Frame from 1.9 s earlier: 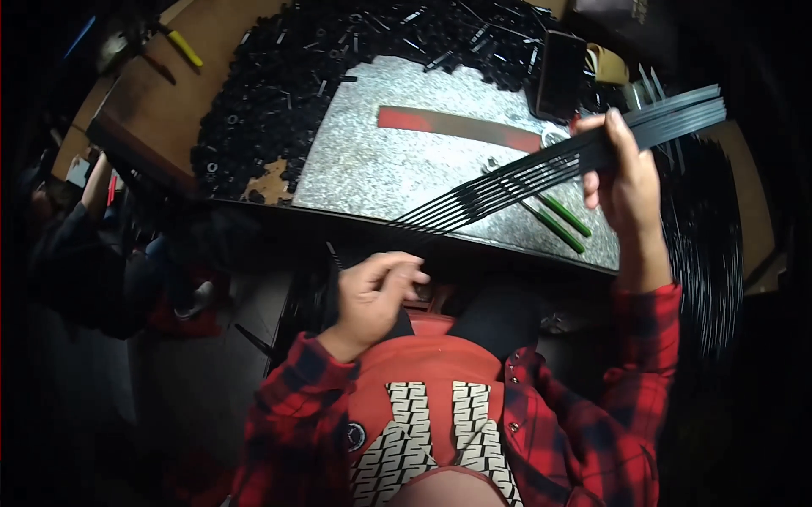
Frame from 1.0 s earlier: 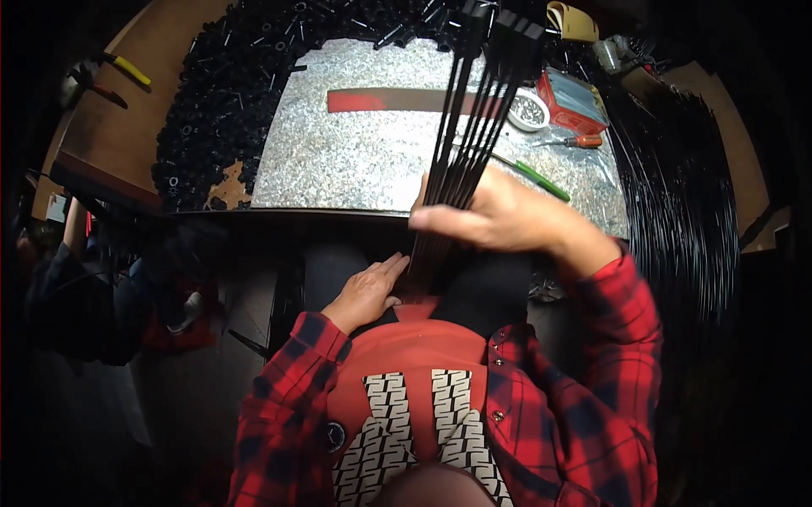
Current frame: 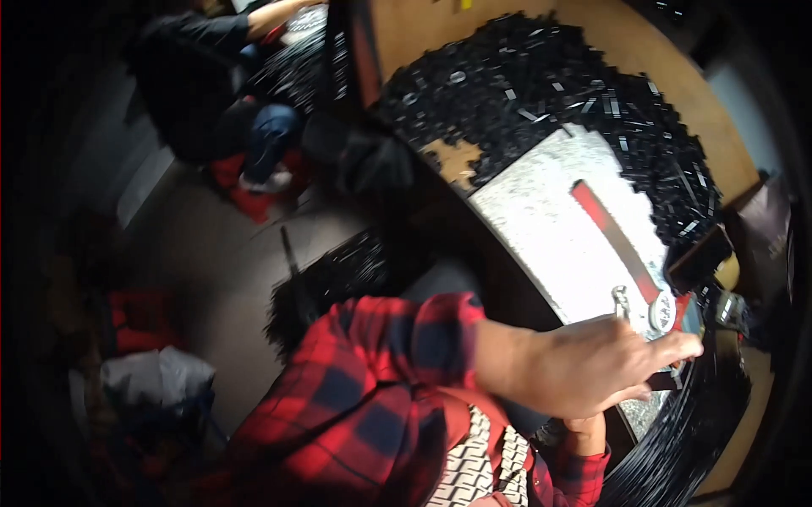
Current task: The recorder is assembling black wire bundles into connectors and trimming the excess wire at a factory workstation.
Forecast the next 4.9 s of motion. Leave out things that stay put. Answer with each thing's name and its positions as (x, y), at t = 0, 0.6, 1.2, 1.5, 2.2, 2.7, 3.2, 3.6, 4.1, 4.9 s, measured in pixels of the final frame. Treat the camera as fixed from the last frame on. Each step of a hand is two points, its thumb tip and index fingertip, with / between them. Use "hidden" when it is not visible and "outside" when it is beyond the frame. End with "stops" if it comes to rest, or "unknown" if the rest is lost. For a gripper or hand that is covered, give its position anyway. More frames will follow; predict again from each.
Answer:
bundle of black wire ribs: (660, 380) (543, 346) (543, 350) (541, 348) (541, 344) stops
short black plastic connector: hidden hidden hidden hidden (558, 132) (580, 128) (559, 210) (563, 253) (569, 267) (566, 263)
long black plastic sleeve connector: hidden hidden hidden hidden hidden (558, 125) (533, 237) (528, 266) (533, 280) (531, 274)
left hand: (633, 394)/(689, 339) (612, 303)/(633, 251) (556, 131)/(571, 128) (539, 112)/(549, 109) (552, 127)/(554, 126) (577, 134)/(574, 130) (555, 203)/(565, 212) (562, 250)/(567, 247) (569, 263)/(576, 253) (564, 257)/(576, 241)
right hand: (561, 412)/(559, 392) (555, 324)/(548, 325) (557, 322)/(549, 324) (556, 320)/(548, 325) (555, 317)/(546, 322) (554, 318)/(545, 322) (562, 314)/(551, 319) (562, 314)/(548, 319) (556, 313)/(546, 315) (558, 307)/(544, 305)

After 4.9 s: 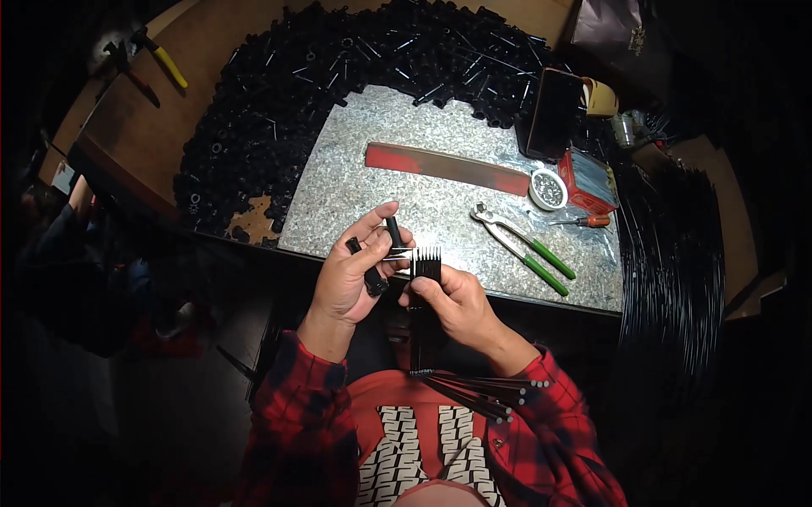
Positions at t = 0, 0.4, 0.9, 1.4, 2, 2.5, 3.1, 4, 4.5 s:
long black plastic sleeve connector: (368, 271) (367, 272) (368, 273) (369, 277) (365, 271) (362, 272) (359, 275) (367, 289) (368, 291)
left hand: (385, 234)/(394, 207) (383, 239)/(393, 213) (386, 244)/(396, 218) (386, 241)/(403, 233) (400, 265)/(406, 243) (404, 264)/(409, 249) (403, 266)/(401, 245) (396, 268)/(402, 253) (382, 263)/(397, 272)

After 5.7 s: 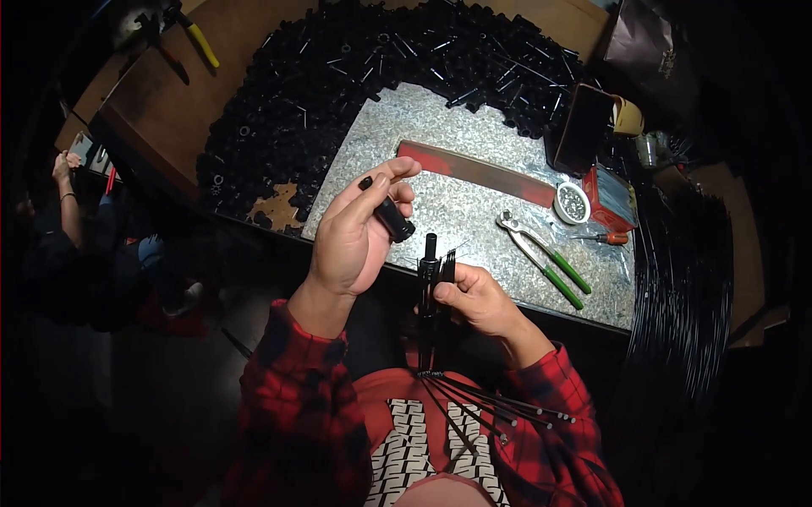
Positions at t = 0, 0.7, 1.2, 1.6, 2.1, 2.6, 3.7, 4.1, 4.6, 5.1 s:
long black plastic sleeve connector: (390, 214) (434, 216) (437, 215) (444, 212) (449, 208) (447, 211) (444, 213) (432, 214) (440, 219) (443, 221)
left hand: (379, 171)/(411, 160) (399, 225)/(432, 196) (417, 251)/(447, 242) (425, 248)/(460, 239) (429, 249)/(461, 262) (433, 252)/(465, 265) (429, 250)/(460, 255) (419, 245)/(449, 242) (430, 253)/(461, 249) (431, 253)/(463, 250)
right hand: (433, 285)/(425, 292) (437, 285)/(426, 289) (439, 288)/(430, 281) (484, 211)/(475, 173) (442, 208)/(450, 177) (435, 220)/(453, 190) (432, 216)/(447, 192) (443, 261)/(446, 228) (445, 263)/(452, 244) (445, 270)/(452, 253)

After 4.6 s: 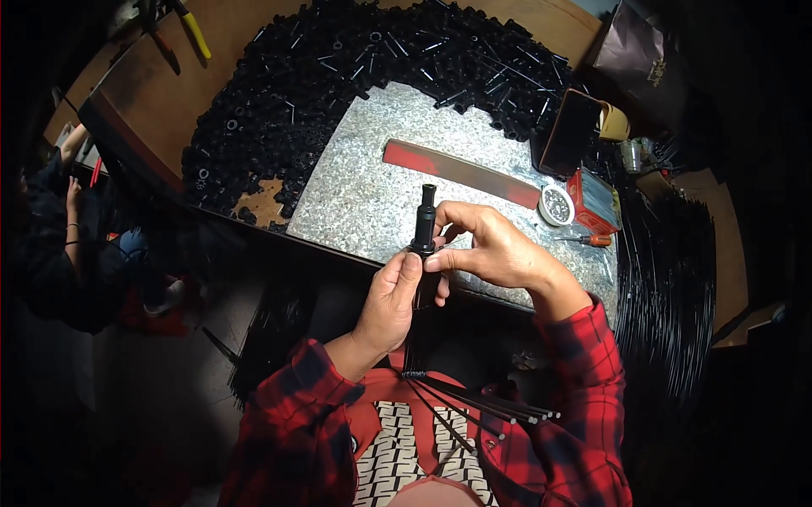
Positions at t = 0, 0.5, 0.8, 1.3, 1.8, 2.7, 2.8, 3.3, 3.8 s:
bundle of black wire ribs: (420, 322) (417, 322) (416, 322) (411, 321) (400, 326) (405, 329) (401, 329) (394, 319) (378, 303)
short black plastic connector: (421, 252) (425, 255) (419, 251) (396, 249) (385, 252) (384, 262) (376, 261) (376, 262) (369, 249)
long black plastic sleeve connector: (425, 218) (428, 220) (421, 218) (397, 215) (385, 215) (380, 225) (371, 223) (367, 227) (358, 209)
left hand: (415, 252)/(446, 249) (416, 252)/(448, 249) (411, 254)/(440, 263) (388, 252)/(415, 237) (372, 254)/(397, 241) (390, 273)/(420, 244) (373, 265)/(396, 231) (370, 261)/(400, 233) (358, 247)/(384, 215)
right hand: (430, 262)/(436, 243) (430, 269)/(436, 252) (424, 265)/(433, 251) (408, 270)/(428, 269) (401, 274)/(400, 291) (397, 279)/(399, 298) (393, 276)/(393, 297) (392, 278)/(393, 298) (378, 274)/(387, 287)

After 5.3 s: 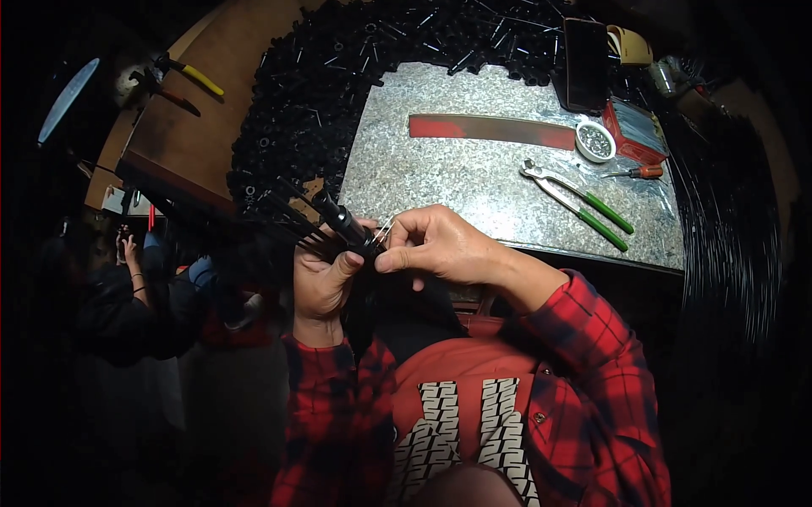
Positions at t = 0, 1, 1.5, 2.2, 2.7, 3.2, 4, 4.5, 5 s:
bundle of black wire ribs: (362, 274) (322, 239) (322, 247) (368, 255) (377, 253) (374, 254) (382, 255) (383, 258) (399, 259)
short black plastic connector: (363, 245) (340, 243) (341, 255) hidden hidden (395, 269) (403, 267) (404, 269) (414, 268)
long black plastic sleeve connector: (337, 218) (310, 222) (311, 236) (321, 228) (338, 235) (365, 257) (379, 255) (382, 257) (397, 253)
green-handled cutting pincers: (575, 202) (575, 202) (575, 202) (571, 200) (566, 197) (518, 221) (508, 227) (504, 267) (496, 314)
left hand: (357, 257)/(360, 219) (355, 235)/(338, 218) (358, 244)/(342, 230) (366, 228)/(362, 227) (411, 243)/(401, 241) (423, 299)/(401, 247) (442, 291)/(403, 229) (433, 308)/(429, 247) (447, 307)/(441, 262)
right hand: (378, 264)/(400, 263) (364, 249)/(378, 245) (368, 258)/(383, 250) (576, 225)/(590, 206) (576, 214)/(588, 214) (540, 224)/(560, 199) (540, 231)/(541, 203) (541, 274)/(545, 262) (515, 366)/(513, 349)

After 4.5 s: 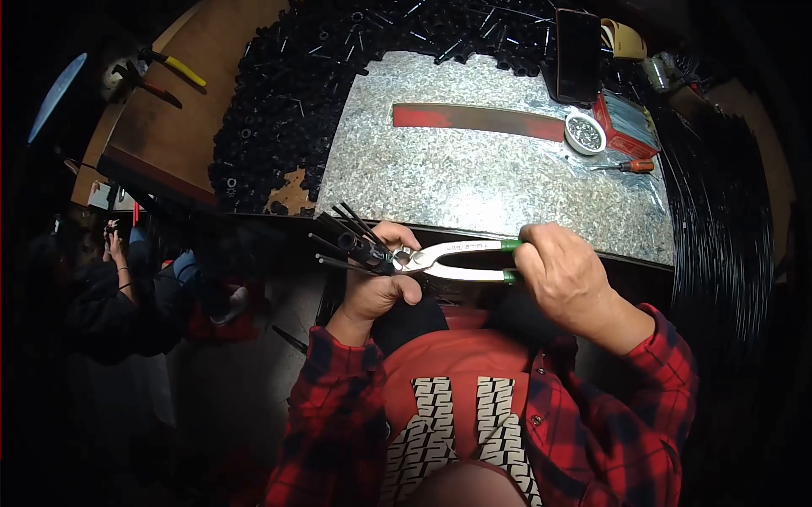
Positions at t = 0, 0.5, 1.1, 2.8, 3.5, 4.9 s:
bundle of black wire ribs: (363, 251) (379, 252) (386, 243) (370, 253) (400, 255) (356, 244)
short black plastic connector: (384, 262) (396, 262) (396, 256) (388, 266) (411, 273) (379, 262)
long black plastic sleeve connector: (362, 250) (378, 246) (388, 235) (369, 251) (409, 260) (359, 247)
green-handled cutting pincers: (488, 260) (479, 309) (476, 292) (498, 274) (511, 279) (498, 239)
left hand: (414, 303)/(411, 239) (429, 302)/(424, 255) (442, 284)/(424, 256) (421, 303)/(407, 228) (462, 308)/(419, 251) (416, 285)/(391, 259)
right hand: (527, 267)/(531, 256) (500, 362)/(498, 345) (504, 317)/(509, 269) (526, 282)/(540, 265) (538, 279)/(562, 270) (527, 230)/(545, 229)

